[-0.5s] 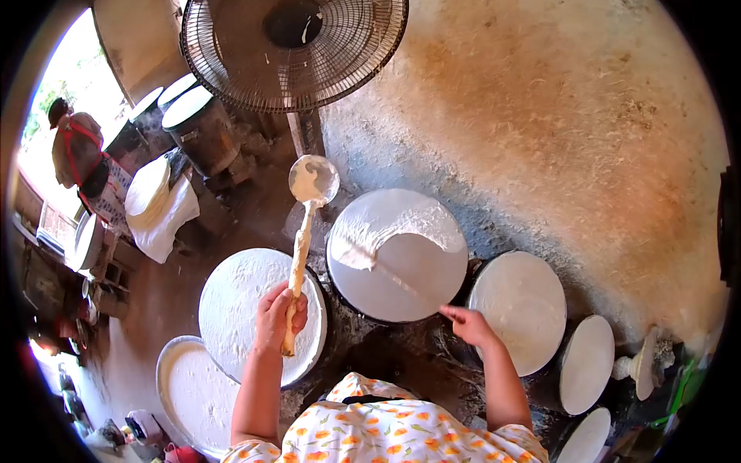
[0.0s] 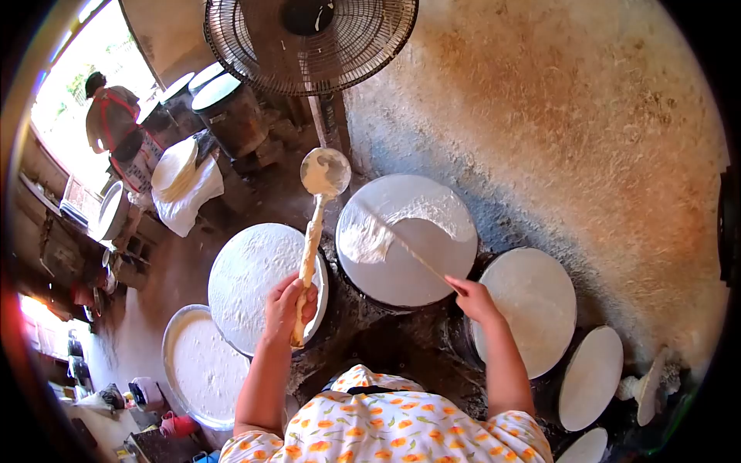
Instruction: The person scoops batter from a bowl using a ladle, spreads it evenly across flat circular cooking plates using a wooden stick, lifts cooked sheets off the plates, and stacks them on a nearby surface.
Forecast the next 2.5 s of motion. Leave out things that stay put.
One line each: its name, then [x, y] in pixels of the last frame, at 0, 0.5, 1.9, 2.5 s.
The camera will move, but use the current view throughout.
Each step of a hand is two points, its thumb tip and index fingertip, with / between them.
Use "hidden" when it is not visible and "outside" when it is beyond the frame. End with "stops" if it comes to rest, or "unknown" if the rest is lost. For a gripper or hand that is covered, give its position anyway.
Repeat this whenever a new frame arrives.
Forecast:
batter-coated metal ladle: [315, 226] [329, 252] [292, 286] [320, 275]
flat wooden spreading stick: [411, 249] [433, 243] [428, 323] [450, 300]
left hand: [300, 280]/[313, 274] [312, 303]/[327, 295] [270, 328]/[282, 330] [295, 321]/[309, 318]
right hand: [458, 300]/[445, 280] [457, 304]/[453, 282] [424, 397]/[423, 376] [452, 373]/[449, 356]

